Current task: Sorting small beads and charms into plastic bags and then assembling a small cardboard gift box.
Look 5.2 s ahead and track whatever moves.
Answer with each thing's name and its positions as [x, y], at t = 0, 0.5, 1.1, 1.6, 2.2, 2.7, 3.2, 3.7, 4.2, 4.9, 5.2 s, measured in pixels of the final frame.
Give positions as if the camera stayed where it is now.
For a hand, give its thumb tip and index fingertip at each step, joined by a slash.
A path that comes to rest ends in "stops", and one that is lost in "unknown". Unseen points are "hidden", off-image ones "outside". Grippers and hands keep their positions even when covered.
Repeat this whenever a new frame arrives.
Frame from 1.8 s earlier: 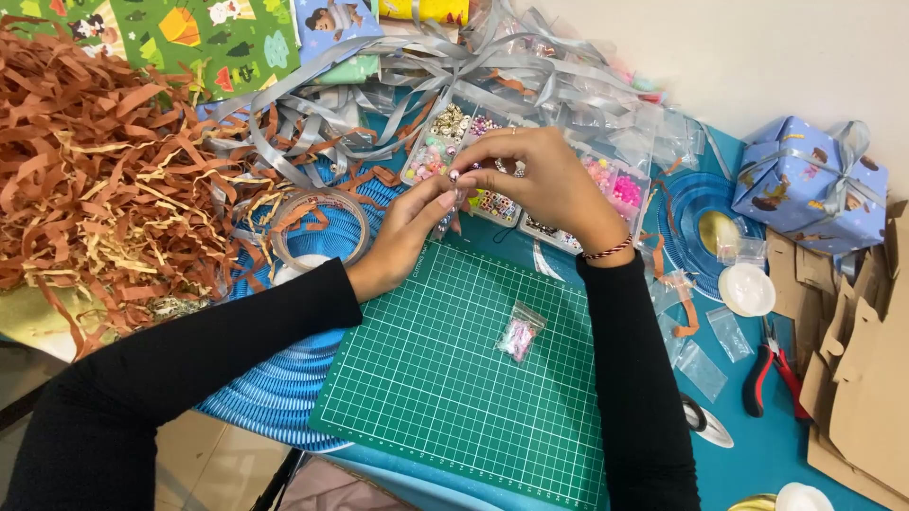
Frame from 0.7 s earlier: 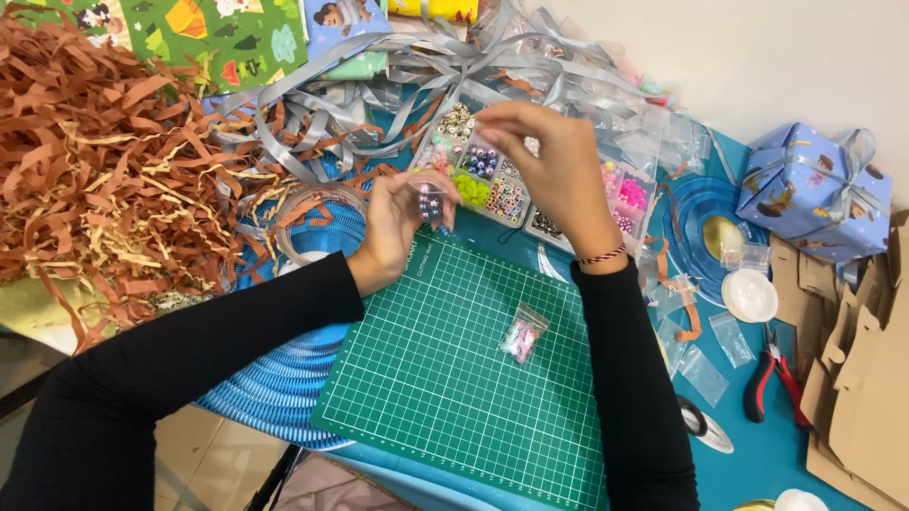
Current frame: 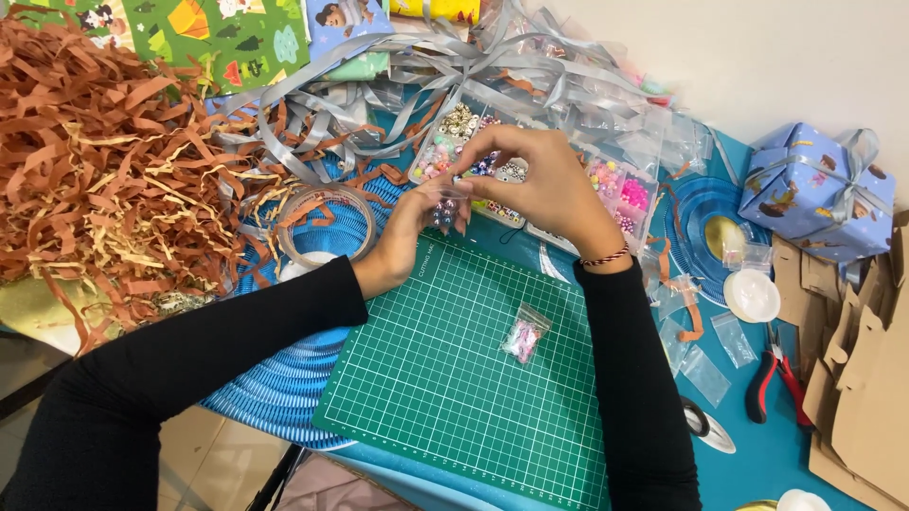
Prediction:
small zip bag of purple and blue beads: [445, 209] [445, 210] [444, 210] [444, 211] [460, 226] [477, 242] [478, 257] [491, 266] [502, 274] [497, 266] [501, 262]
left hand: [437, 195]/[472, 193] [432, 198]/[473, 196] [437, 179]/[474, 195] [429, 179]/[470, 179] [473, 198]/[492, 211] [486, 210]/[506, 232] [485, 226]/[484, 240] [498, 240]/[498, 249] [499, 250]/[503, 262] [491, 237]/[493, 247] [495, 242]/[497, 244]
right hand: [457, 182]/[457, 163] [454, 188]/[456, 164] [455, 187]/[461, 166] [454, 202]/[451, 191] [480, 219]/[495, 221] [493, 232]/[510, 246] [493, 246]/[493, 259] [509, 250]/[499, 262] [523, 264]/[523, 273] [513, 245]/[516, 256] [513, 238]/[510, 242]

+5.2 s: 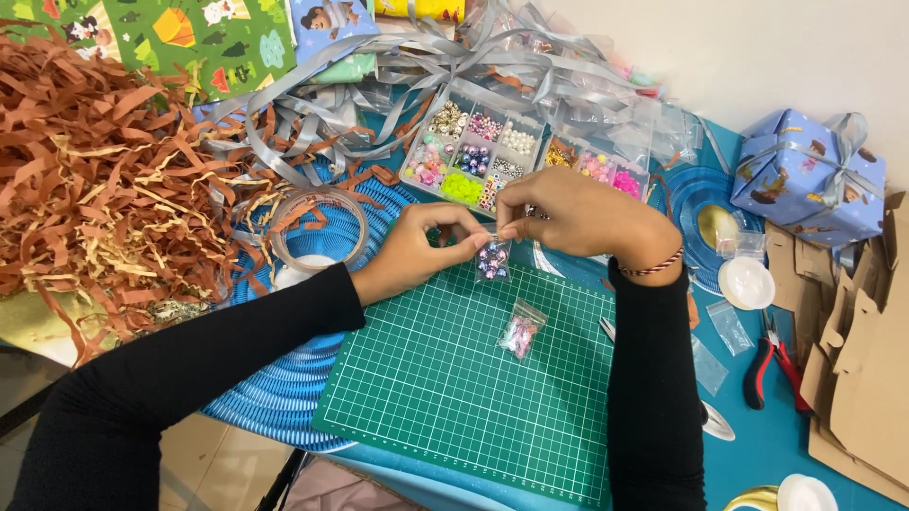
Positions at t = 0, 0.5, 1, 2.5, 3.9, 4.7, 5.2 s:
small zip bag of purple and blue beads: [493, 258] [495, 277] [498, 313] [491, 305] [484, 299] stops
small zip bag for neon green beads: [675, 280] [675, 280] [675, 280] [675, 236] [498, 280] [491, 294] [487, 302]
left hand: [486, 238]/[488, 240] [493, 260]/[484, 267] [508, 292]/[501, 294] [506, 284]/[509, 286] [509, 302]/[521, 270] [514, 312]/[504, 288] [510, 312]/[508, 284]
right hand: [504, 234]/[501, 238] [500, 259]/[505, 272] [512, 292]/[510, 305] [710, 245]/[704, 233] [520, 279]/[522, 271] [513, 294]/[496, 288] [509, 301]/[488, 294]

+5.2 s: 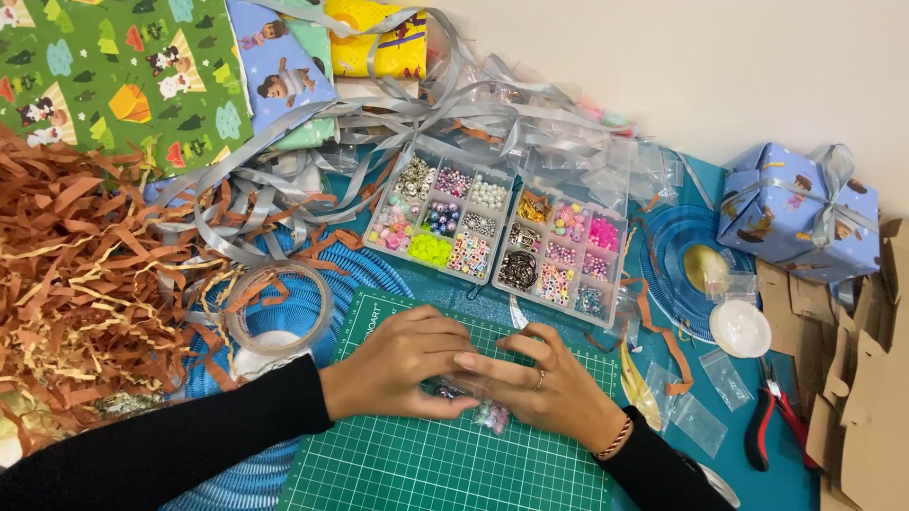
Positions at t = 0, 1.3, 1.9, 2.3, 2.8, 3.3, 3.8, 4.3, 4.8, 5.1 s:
small zip bag for neon green beads: [457, 380] [456, 381] [459, 378] [465, 368] [460, 371] [466, 373] [468, 371] [458, 333] [445, 298] [445, 302]
white pearl bead: hidden hidden hidden hidden hidden hidden hidden [485, 188] [460, 282] hidden
left hand: [480, 396]/[476, 365] [480, 400]/[471, 371] [481, 400]/[468, 368] [483, 393]/[488, 353] [476, 395]/[481, 360] [478, 399]/[487, 358] [480, 394]/[490, 357] [468, 355]/[474, 318] [456, 314]/[460, 277] [457, 321]/[462, 282]
right hand: [482, 376]/[457, 374] [474, 384]/[460, 375] [479, 380]/[462, 369] [565, 313]/[563, 296] [586, 179]/[567, 169] [526, 177]/[515, 186] [492, 197]/[481, 194] [498, 194]/[487, 187] [467, 282]/[455, 283] [465, 302]/[443, 288]

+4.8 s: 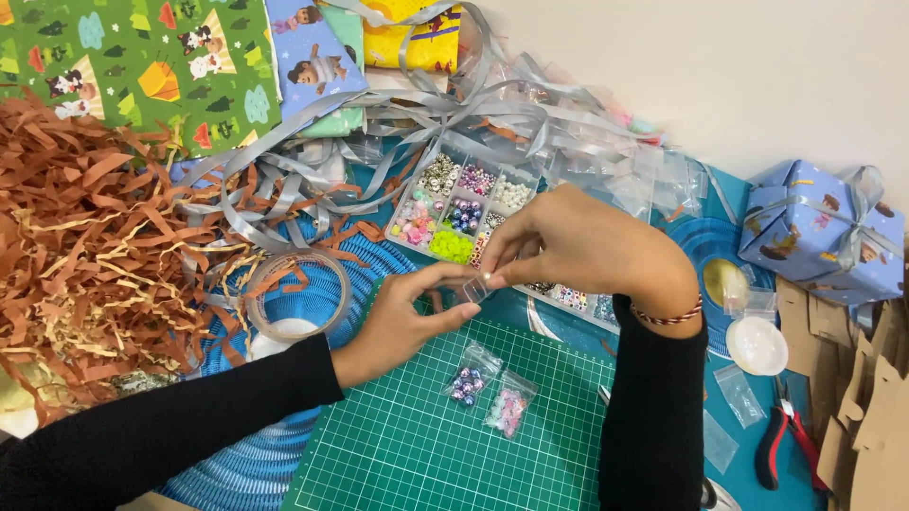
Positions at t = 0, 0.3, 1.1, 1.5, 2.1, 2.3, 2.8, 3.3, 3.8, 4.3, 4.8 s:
small zip bag for neon green beads: [467, 292] [467, 297] [472, 299] [470, 303] [483, 339] [483, 337] [483, 335] [472, 298] [473, 297] [488, 361] [496, 381]
neon green bead: hidden hidden hidden hidden hidden hidden hidden [473, 241] [488, 290] hidden hidden
left hand: [479, 309]/[483, 273] [479, 316]/[484, 278] [482, 320]/[486, 291] [483, 319]/[487, 296] [491, 357]/[494, 332] [490, 353]/[495, 328] [490, 352]/[497, 325] [487, 319]/[489, 284] [483, 315]/[485, 279] [498, 387]/[509, 346] [500, 409]/[511, 365]
right hand: [494, 278]/[481, 277] [491, 297]/[468, 282] [513, 196]/[510, 196] [497, 199]/[486, 196] [468, 239]/[455, 237] [458, 254]/[454, 251] [453, 255]/[453, 253] [478, 239]/[473, 240] [484, 282]/[484, 280] [461, 243]/[450, 242] [444, 253]/[439, 248]

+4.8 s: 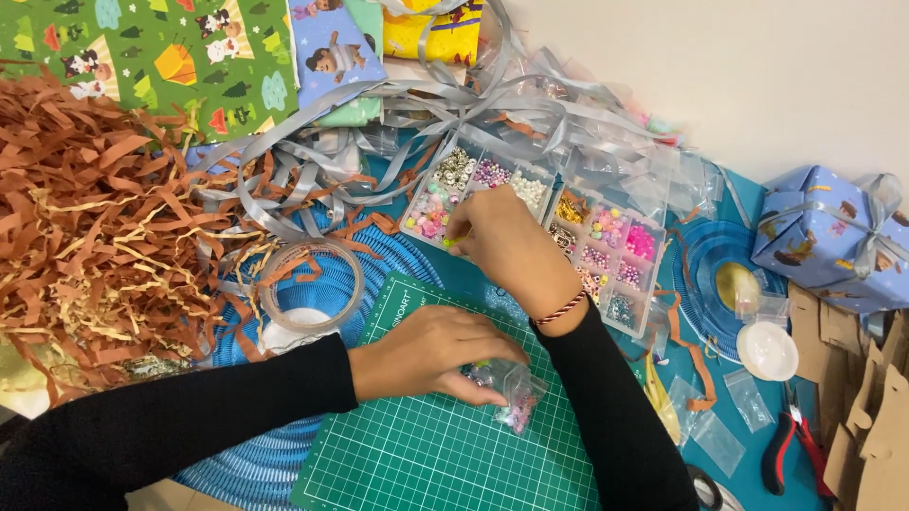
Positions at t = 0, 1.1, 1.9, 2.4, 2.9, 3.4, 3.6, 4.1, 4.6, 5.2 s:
small zip bag for neon green beads: [508, 379] [490, 310] [488, 313] [496, 463] [494, 418] [481, 337] [488, 351] [491, 374] [492, 371] [487, 326]
left hand: [512, 406]/[524, 364] [495, 329]/[502, 298] [496, 334]/[498, 298] [493, 484]/[511, 447] [500, 444]/[509, 403] [491, 353]/[490, 320] [495, 375]/[498, 339] [503, 403]/[505, 360] [504, 400]/[507, 357] [500, 342]/[501, 311]
right hand: [456, 249]/[451, 244] [503, 269]/[495, 273] [501, 297]/[487, 295] [457, 246]/[462, 253] [427, 304]/[430, 312] [489, 341]/[485, 334] [495, 287]/[492, 292] [472, 251]/[469, 245] [471, 243]/[468, 252] [499, 249]/[491, 245]

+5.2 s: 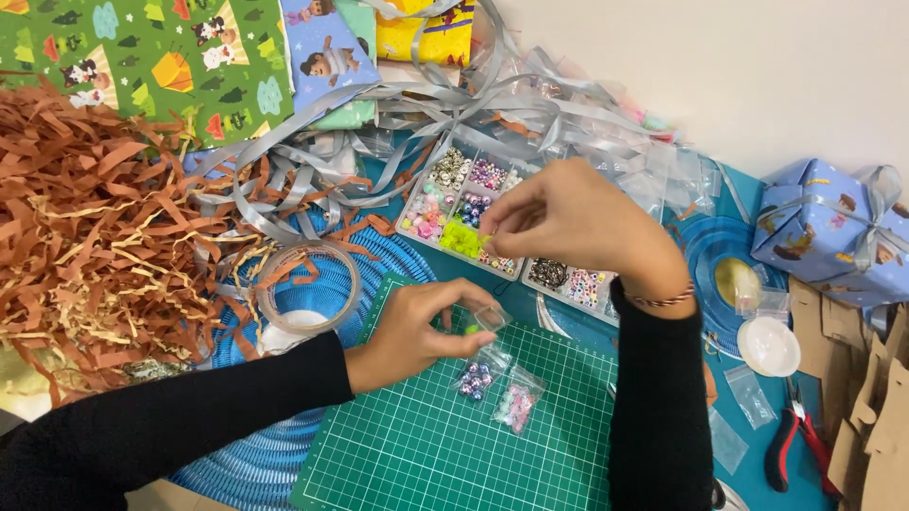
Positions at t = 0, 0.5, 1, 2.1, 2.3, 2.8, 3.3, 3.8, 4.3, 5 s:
small zip bag for neon green beads: [483, 322] [478, 308] [488, 346] [484, 313] [474, 283] [475, 287] [484, 317] [487, 333] [483, 311] [479, 295]
neon green bead: [486, 241] [490, 301] hidden hidden hidden hidden hidden hidden hidden hidden
left hand: [496, 338]/[497, 307] [494, 325]/[490, 288] [500, 367]/[503, 330] [495, 333]/[498, 301] [486, 298]/[484, 269] [487, 303]/[483, 271] [492, 337]/[499, 306] [495, 351]/[501, 313] [497, 330]/[497, 295] [488, 313]/[489, 275]
right hand: [493, 245]/[486, 241] [503, 297]/[492, 307] [477, 242]/[475, 244] [459, 233]/[463, 236] [474, 245]/[474, 240] [476, 278]/[475, 274] [468, 233]/[472, 238] [458, 237]/[457, 241] [452, 233]/[451, 235] [496, 283]/[486, 279]

